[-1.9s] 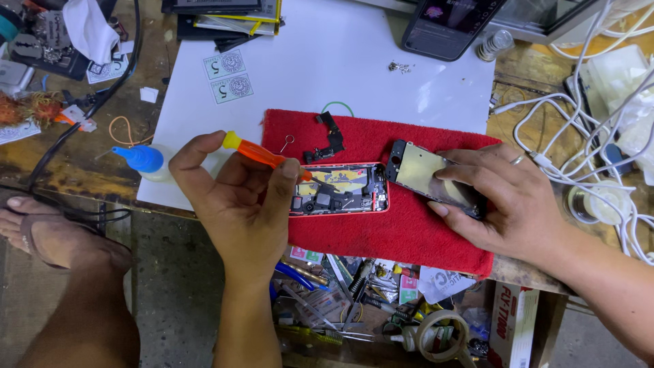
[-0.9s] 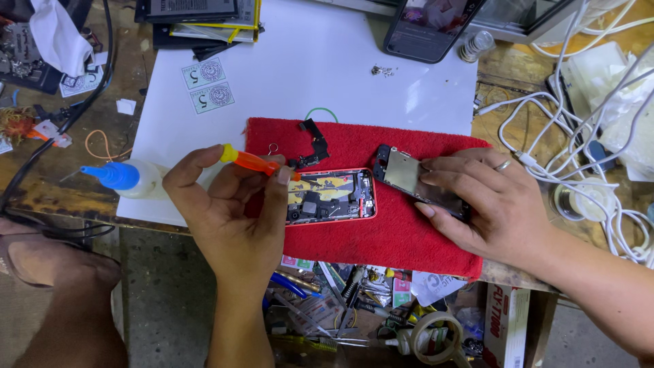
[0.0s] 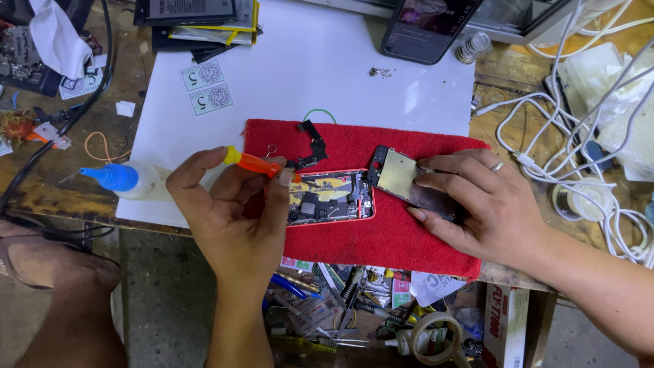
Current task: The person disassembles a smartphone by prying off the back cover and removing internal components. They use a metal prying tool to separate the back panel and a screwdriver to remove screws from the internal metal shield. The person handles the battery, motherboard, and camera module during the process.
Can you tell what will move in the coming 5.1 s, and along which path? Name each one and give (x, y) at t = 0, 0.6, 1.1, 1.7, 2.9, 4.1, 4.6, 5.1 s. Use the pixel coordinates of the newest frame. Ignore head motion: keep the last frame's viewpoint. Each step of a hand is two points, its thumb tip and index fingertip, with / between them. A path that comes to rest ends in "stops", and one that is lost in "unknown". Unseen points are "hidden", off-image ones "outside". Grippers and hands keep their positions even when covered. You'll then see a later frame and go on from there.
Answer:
orange screwdriver with yellow cap: (264, 168) (265, 168) (264, 164) (360, 194) (366, 191) (368, 196) stops
phone screen assembly with metal backplate: (417, 184) (415, 184) (418, 185) (432, 181) (425, 179) stops
left hand: (283, 176)/(225, 156) (284, 175)/(224, 150) (280, 172)/(217, 152) (376, 201)/(315, 181) (380, 199)/(329, 178) (385, 204)/(332, 186) (388, 206)/(335, 190) (383, 204)/(329, 191)
right hand: (422, 215)/(423, 180) (422, 215)/(423, 180) (419, 216)/(426, 182) (425, 230)/(429, 193) (427, 221)/(430, 211) stops

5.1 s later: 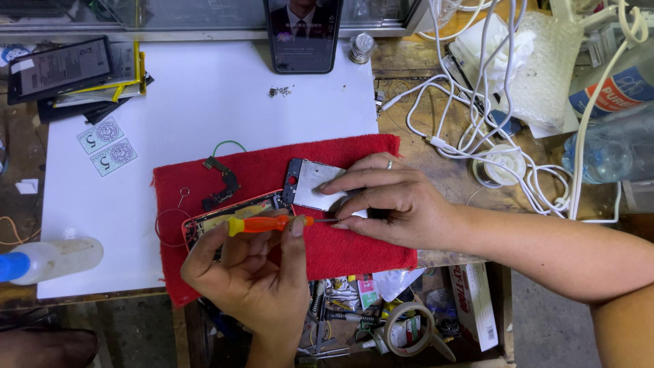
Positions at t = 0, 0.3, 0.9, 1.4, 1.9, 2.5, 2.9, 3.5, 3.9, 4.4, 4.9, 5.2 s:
orange screwdriver with yellow cap: (273, 223) (272, 223) (274, 224) (275, 225) (276, 225) (281, 268) (284, 273) (285, 273) (288, 273) (303, 273) stops
left hand: (296, 223)/(229, 226) (294, 223)/(227, 226) (297, 224)/(231, 225) (301, 224)/(232, 229) (300, 224)/(233, 229) (298, 261)/(250, 293) (298, 266)/(258, 299) (299, 268)/(256, 297) (304, 266)/(260, 299) (312, 284)/(277, 312) (316, 288)/(281, 315) (317, 288)/(284, 314)
right hand: (347, 229)/(342, 221) (346, 230)/(342, 221) (347, 231)/(346, 220) (346, 234)/(343, 222) (348, 238)/(338, 222) (344, 198)/(338, 189) stops

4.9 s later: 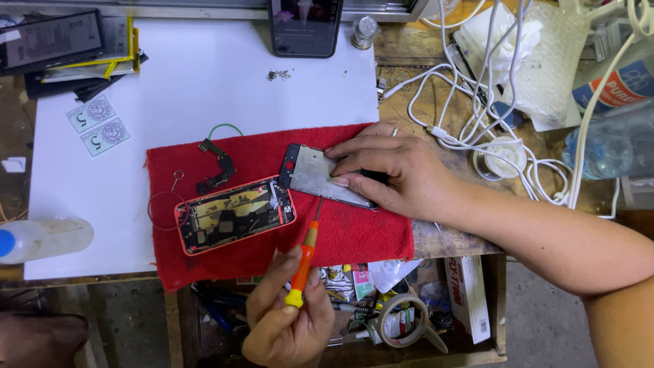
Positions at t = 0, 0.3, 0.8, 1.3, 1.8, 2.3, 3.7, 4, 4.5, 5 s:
orange screwdriver with yellow cap: (306, 261) (309, 262) (310, 263) (306, 261) (304, 260) (308, 261) (293, 260) (295, 257) (122, 285) (134, 258)
left hand: (319, 276)/(284, 303) (320, 277)/(287, 302) (317, 279)/(286, 304) (316, 278)/(283, 301) (314, 279)/(284, 297) (317, 275)/(285, 295) (298, 263)/(256, 282) (302, 259)/(257, 277) (121, 287)/(73, 318) (136, 256)/(83, 286)
right hand: (348, 187)/(339, 177) (349, 187)/(341, 178) (349, 186)/(339, 177) (351, 186)/(342, 177) (351, 186)/(340, 176) (350, 186)/(341, 177) (356, 192)/(357, 184) (357, 189)/(355, 178) (332, 191)/(324, 180) (262, 209)/(248, 197)

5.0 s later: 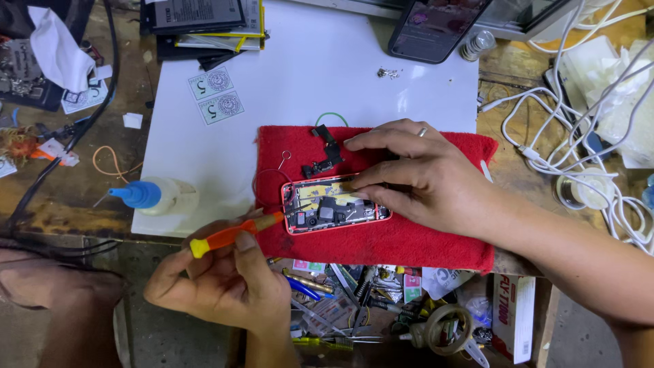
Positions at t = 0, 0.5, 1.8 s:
orange screwdriver with yellow cap: (237, 232) (244, 233) (274, 236)
left hand: (238, 230)/(190, 251) (249, 229)/(198, 254) (275, 235)/(222, 246)
right hand: (366, 203)/(356, 189) (367, 200)/(353, 184) (358, 218)/(353, 197)

